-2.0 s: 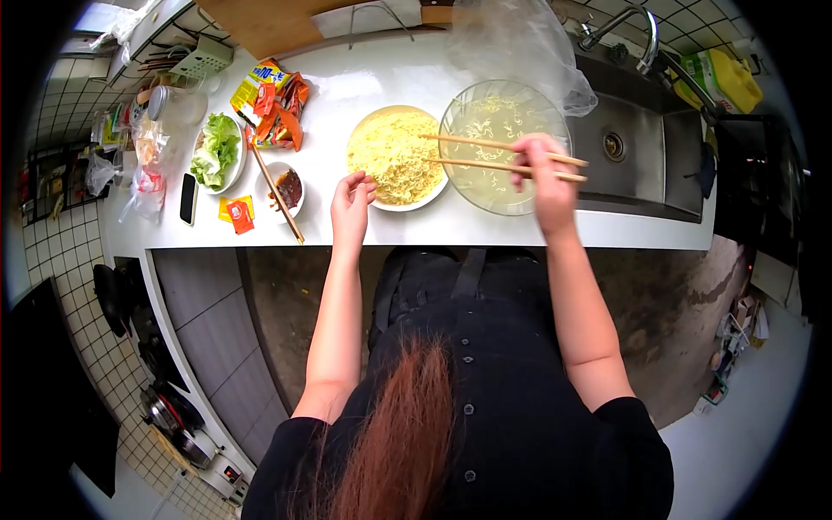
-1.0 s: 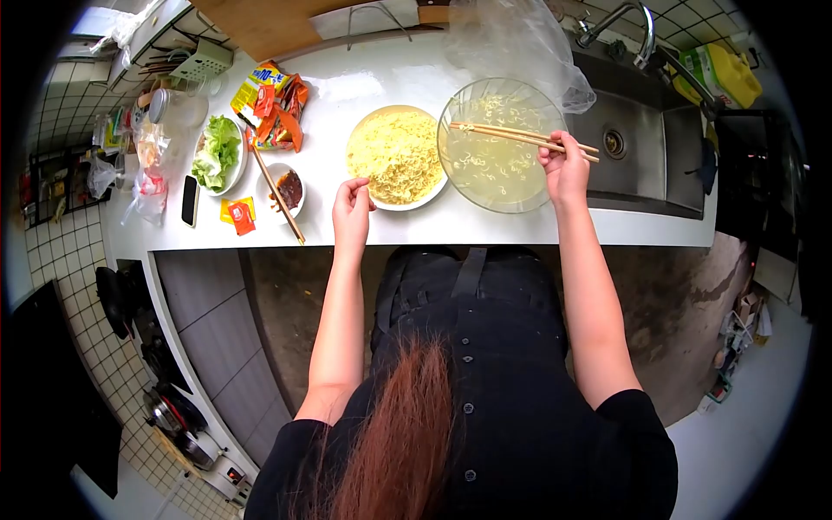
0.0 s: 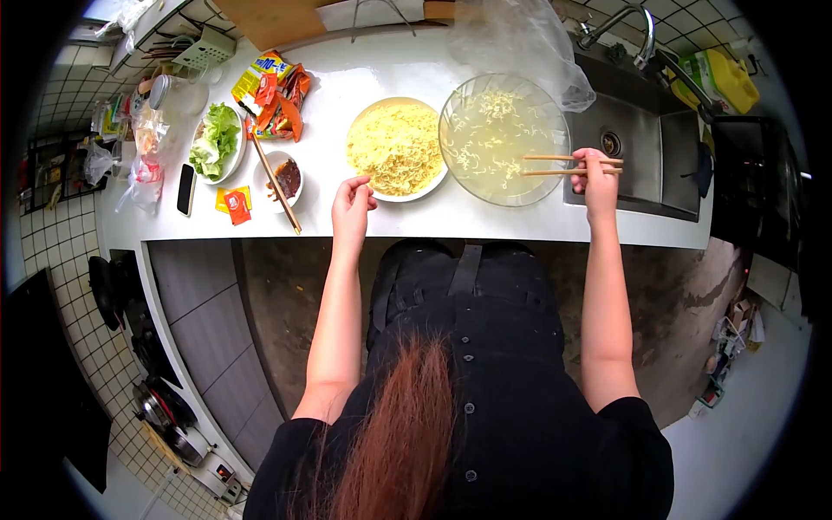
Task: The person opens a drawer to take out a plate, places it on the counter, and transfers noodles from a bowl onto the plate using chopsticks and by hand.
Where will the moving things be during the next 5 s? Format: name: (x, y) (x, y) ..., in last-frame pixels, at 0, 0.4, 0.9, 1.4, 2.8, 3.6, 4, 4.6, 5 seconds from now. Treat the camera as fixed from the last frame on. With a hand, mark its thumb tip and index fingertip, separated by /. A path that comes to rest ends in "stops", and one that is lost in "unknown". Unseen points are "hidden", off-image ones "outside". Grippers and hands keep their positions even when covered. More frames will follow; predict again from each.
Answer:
pair of light wooden chopsticks: (572, 165) (552, 166) (497, 142) (572, 138) (461, 142) (516, 144) (495, 128) (585, 142) (527, 141)
right hand: (590, 150)/(576, 156) (585, 155)/(572, 159) (522, 127)/(506, 139) (612, 133)/(593, 135) (482, 122)/(470, 135) (553, 139)/(542, 142) (549, 120)/(532, 123) (602, 131)/(590, 136) (550, 124)/(539, 130)

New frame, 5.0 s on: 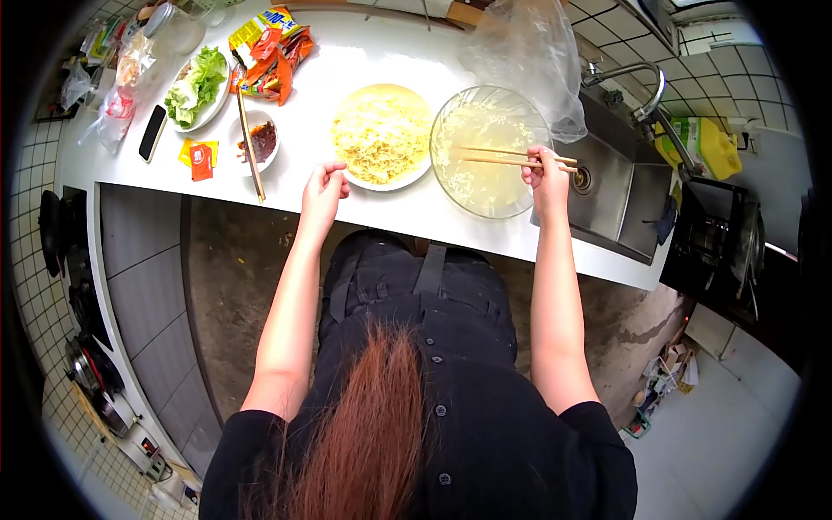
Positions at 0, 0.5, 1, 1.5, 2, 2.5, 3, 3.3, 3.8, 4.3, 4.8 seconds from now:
pair of light wooden chopsticks: (516, 159) (509, 163) (501, 161) (514, 156) (504, 162) (521, 165) (502, 162) (505, 161) (513, 164) (535, 143) (525, 131)
left hand: (340, 171)/(345, 167) (343, 170)/(348, 165) (361, 168)/(365, 163) (408, 156)/(409, 152) (428, 147)/(422, 133) (431, 133)/(428, 115) (432, 136)/(431, 121) (435, 133)/(433, 120) (363, 130)/(360, 120) (369, 135)/(368, 127) (372, 137)/(371, 129)
right hand: (543, 148)/(531, 151) (544, 154)/(531, 157) (541, 159)/(530, 160) (543, 149)/(525, 151) (536, 161)/(518, 163) (554, 167)/(537, 167) (529, 162)/(512, 164) (538, 164)/(519, 167) (535, 164)/(518, 164) (563, 147)/(551, 145) (562, 145)/(552, 143)

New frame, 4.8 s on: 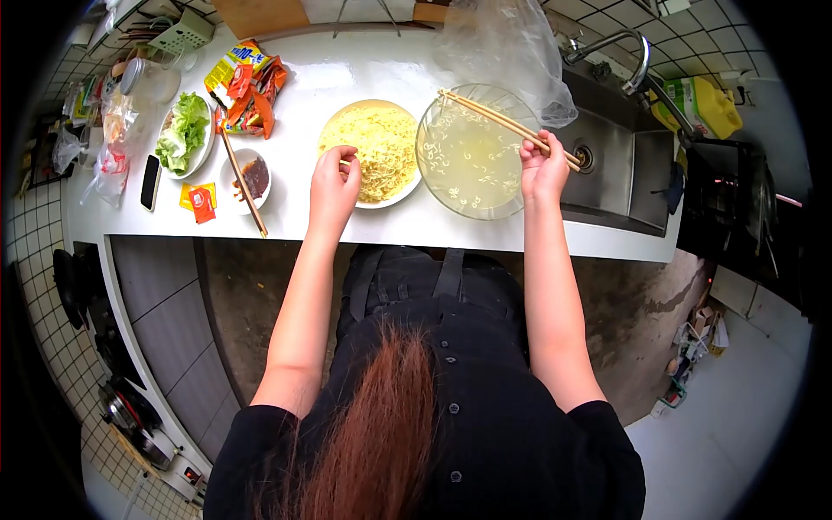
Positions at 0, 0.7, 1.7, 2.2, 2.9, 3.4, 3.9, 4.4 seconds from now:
pair of light wooden chopsticks: (511, 126) (538, 144) (482, 160) (520, 169) (496, 159) (488, 161) (504, 169) (499, 157)
left hand: (356, 161)/(353, 153) (340, 168)/(338, 160) (386, 147)/(385, 135) (359, 170)/(357, 157) (390, 166)/(393, 148) (347, 158)/(346, 134) (389, 171)/(396, 153) (380, 166)/(386, 148)
right hand: (551, 135)/(541, 133) (574, 144)/(556, 145) (534, 161)/(515, 164) (558, 165)/(541, 166) (537, 158)/(520, 158) (532, 158)/(510, 160) (532, 156)/(515, 161) (544, 151)/(526, 154)

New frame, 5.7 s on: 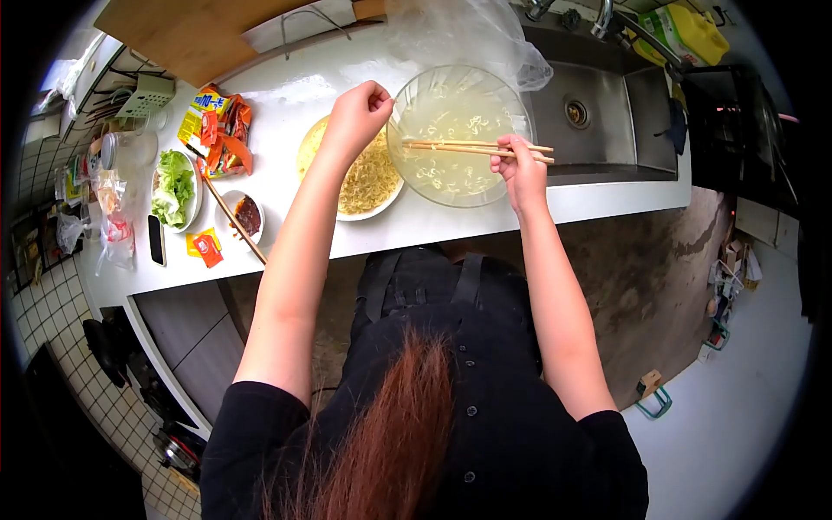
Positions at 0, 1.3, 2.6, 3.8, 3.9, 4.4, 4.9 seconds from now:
pair of light wooden chopsticks: (480, 148) (489, 156) (584, 317) (558, 143) (545, 148) (537, 171) (546, 169)
left hand: (389, 103)/(384, 102) (357, 178)/(357, 170) (383, 186)/(384, 180) (395, 195)/(396, 188) (392, 200)/(394, 194) (409, 219)/(410, 211) (456, 205)/(445, 184)
right hand: (515, 138)/(502, 141) (513, 144)/(496, 148) (735, 281)/(720, 293) (584, 141)/(570, 146) (561, 144)/(549, 149) (559, 151)/(543, 162) (586, 154)/(569, 157)

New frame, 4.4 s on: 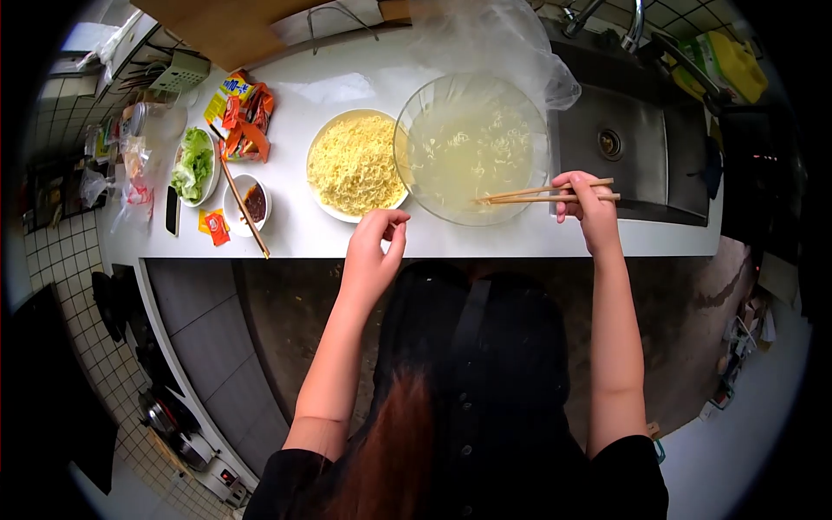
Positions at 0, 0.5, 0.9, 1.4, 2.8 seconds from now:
pair of light wooden chopsticks: (549, 194) (558, 192) (577, 247) (641, 254) (643, 237)
left hand: (401, 228)/(403, 219) (452, 219)/(442, 195) (452, 181)/(480, 174) (459, 159)/(454, 149) (461, 154)/(467, 137)
right hand: (575, 174)/(557, 185) (605, 181)/(585, 182) (606, 240)/(590, 242) (688, 260)/(663, 257) (687, 239)/(664, 239)

